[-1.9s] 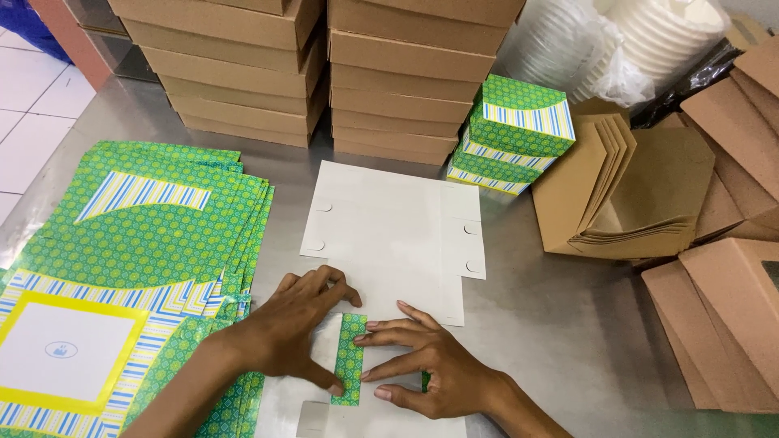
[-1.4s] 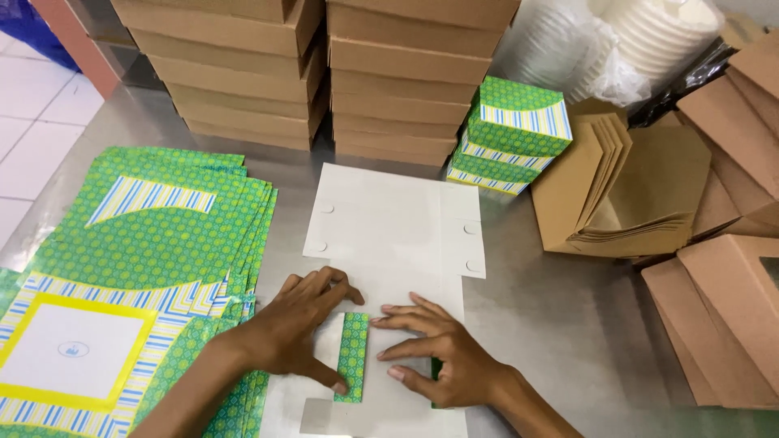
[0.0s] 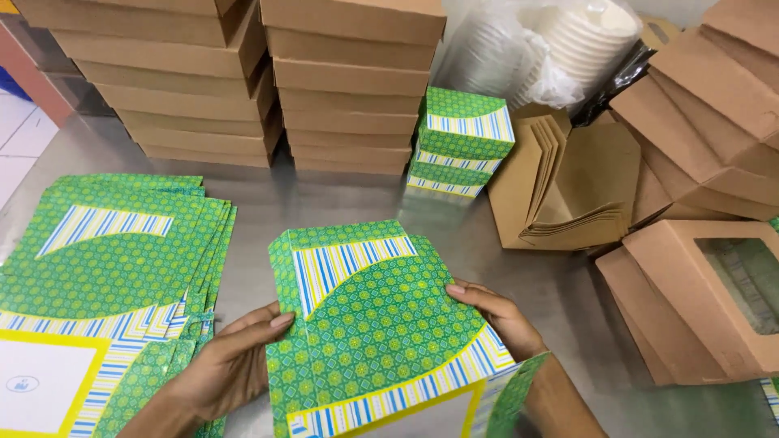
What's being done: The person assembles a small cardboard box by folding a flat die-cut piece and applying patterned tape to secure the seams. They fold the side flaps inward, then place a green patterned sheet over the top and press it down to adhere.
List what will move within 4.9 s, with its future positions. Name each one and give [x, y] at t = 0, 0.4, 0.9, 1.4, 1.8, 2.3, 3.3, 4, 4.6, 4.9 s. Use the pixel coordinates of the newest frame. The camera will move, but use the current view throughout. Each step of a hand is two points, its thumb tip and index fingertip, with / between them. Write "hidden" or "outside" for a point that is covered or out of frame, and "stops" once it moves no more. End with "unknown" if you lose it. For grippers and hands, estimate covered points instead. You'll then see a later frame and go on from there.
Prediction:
green patterned die-cut box blank with white inside: [383, 347] [357, 358] [359, 352] stops
left hand: [282, 327]/[293, 319] [307, 313]/[286, 320] [318, 322]/[297, 295] [357, 355]/[337, 284] [382, 385]/[368, 302] [385, 390]/[381, 311] [379, 394]/[382, 311] stops
right hand: [451, 289]/[423, 279] [412, 339]/[410, 346] [419, 302]/[422, 288] [397, 307]/[391, 271] [385, 319]/[384, 263] [383, 316]/[377, 270] [393, 281]/[396, 251] [396, 335]/[397, 250] [392, 307]/[395, 252] [392, 286]/[396, 253]

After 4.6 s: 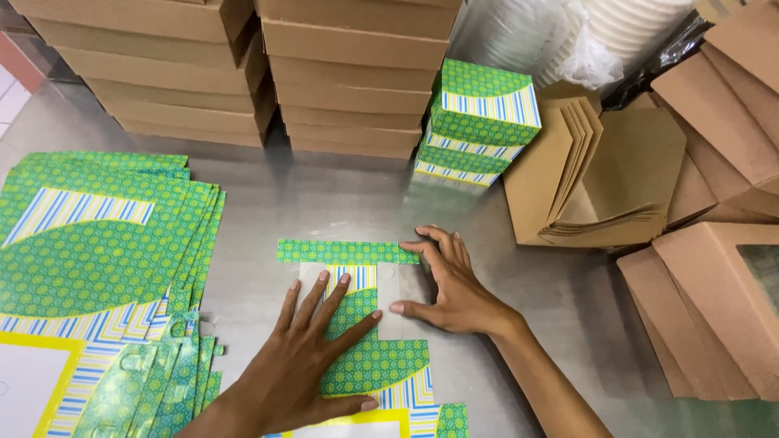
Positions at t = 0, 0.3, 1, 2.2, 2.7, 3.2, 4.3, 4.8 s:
green patterned die-cut box blank with white inside: [364, 356] [361, 358] [362, 358] [352, 357] [328, 365] stops
left hand: [378, 407]/[383, 314] [378, 409]/[382, 319] [380, 409]/[385, 320] [309, 321]/[339, 264] [307, 306]/[316, 257] [305, 269]/[277, 228] [309, 303]/[276, 224] [306, 265]/[269, 215]
right hand: [394, 310]/[399, 248] [394, 285]/[399, 248] [396, 283]/[400, 250] [382, 295]/[377, 263] [338, 350]/[310, 313] [335, 354]/[310, 312] stops

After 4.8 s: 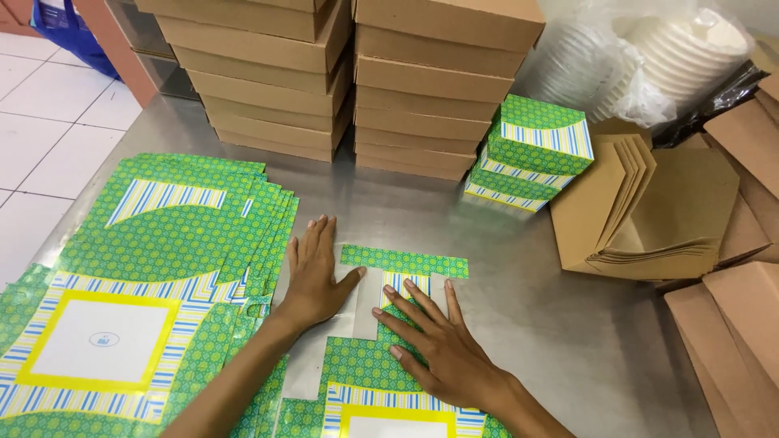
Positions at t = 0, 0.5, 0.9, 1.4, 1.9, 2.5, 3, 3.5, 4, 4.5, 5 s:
green patterned die-cut box blank with white inside: [382, 361] [383, 361] [383, 360] [383, 359] [382, 360] [398, 360] [406, 358] [430, 308] [445, 303] [420, 311] [416, 311]
left hand: [363, 267]/[334, 220] [362, 292]/[344, 230] [361, 337]/[343, 227] [364, 311]/[344, 227] [363, 268]/[338, 225] [366, 324]/[345, 238] [383, 334]/[355, 292] [357, 275]/[359, 264] [343, 271]/[364, 290] [367, 345]/[364, 352] [375, 277]/[360, 237]
right hand: [392, 350]/[372, 310] [393, 348]/[374, 309] [393, 347]/[374, 308] [393, 349]/[373, 308] [393, 349]/[373, 308] [430, 314]/[424, 283] [439, 323]/[470, 335] [520, 277]/[520, 294] [563, 315]/[546, 307] [473, 362]/[474, 374] [495, 289]/[510, 301]

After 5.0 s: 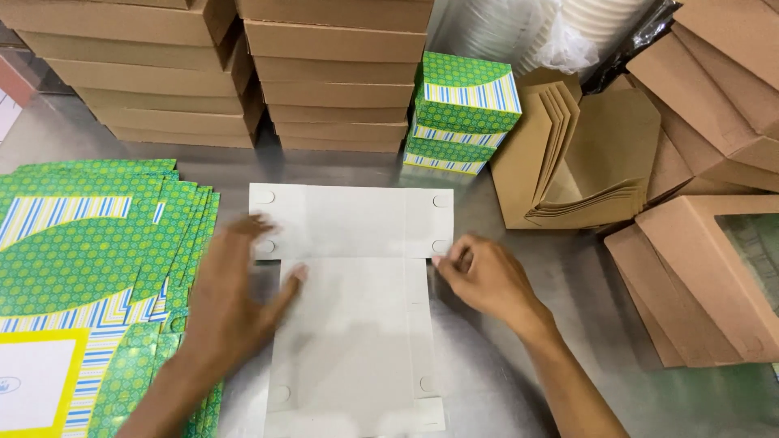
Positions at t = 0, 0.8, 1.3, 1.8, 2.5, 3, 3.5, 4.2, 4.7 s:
left hand: [301, 270]/[276, 228] [271, 280]/[241, 203] [352, 339]/[357, 283] [366, 363]/[368, 295] [310, 281]/[247, 235] [287, 263]/[265, 215] [270, 249]/[243, 220] [368, 356]/[376, 290] [366, 359]/[398, 317]
right hand: [436, 262]/[453, 272] [437, 245]/[441, 234] [444, 269]/[452, 295] [436, 252]/[439, 265] [443, 254]/[442, 248] [421, 267]/[418, 267] [429, 249]/[419, 250] [441, 258]/[438, 222] [433, 268]/[455, 218]

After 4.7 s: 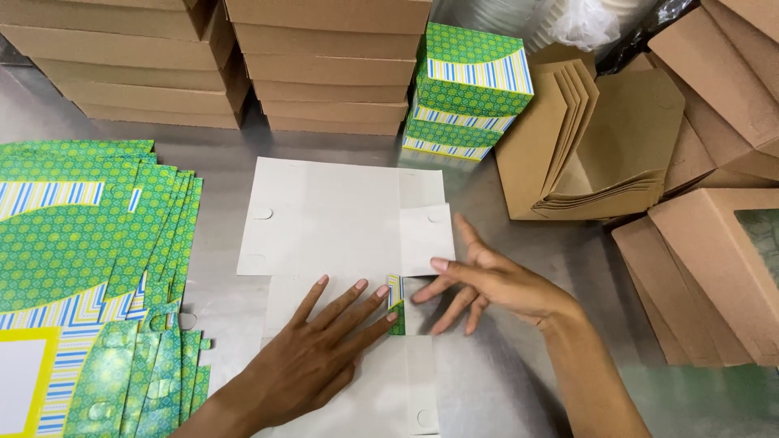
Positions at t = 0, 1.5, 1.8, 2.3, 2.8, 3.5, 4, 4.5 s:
left hand: [361, 361]/[396, 318] [363, 357]/[387, 317] [363, 357]/[387, 315] [362, 357]/[386, 317] [364, 359]/[387, 316] [362, 358]/[388, 315] [294, 287]/[274, 271] [272, 270]/[239, 230]
right hand: [434, 266]/[457, 209] [397, 339]/[398, 220] [396, 324]/[398, 221] [398, 277]/[398, 222] [394, 296]/[398, 223] [395, 316]/[398, 222] [394, 287]/[397, 225] [392, 309]/[396, 225]

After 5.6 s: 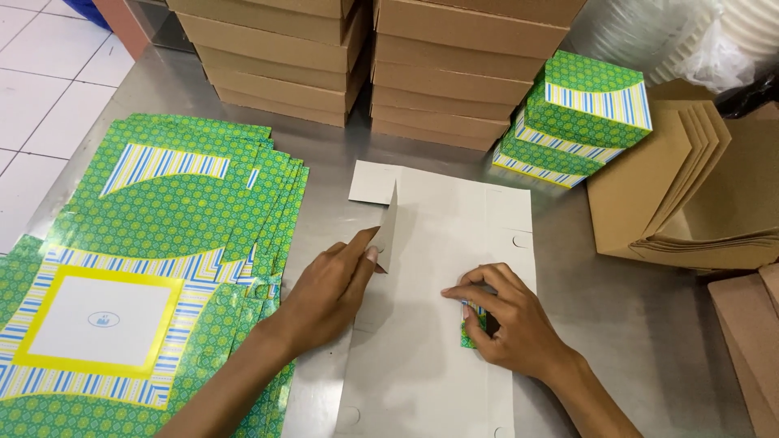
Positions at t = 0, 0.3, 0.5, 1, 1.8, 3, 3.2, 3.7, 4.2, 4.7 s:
left hand: [376, 253]/[387, 235] [377, 280]/[365, 225] [395, 314]/[376, 243] [406, 308]/[409, 231] [400, 323]/[411, 248] [400, 297]/[410, 250] [400, 280]/[409, 255] [400, 331]/[413, 257] [404, 350]/[418, 260] [399, 295]/[412, 264]
right hand: [468, 307]/[443, 294] [456, 304]/[451, 294] [452, 306]/[441, 286] [437, 326]/[412, 306] [435, 327]/[414, 306] [436, 324]/[413, 305] [436, 325]/[413, 303] [436, 327]/[413, 306] [435, 328]/[414, 307] [499, 306]/[461, 294]

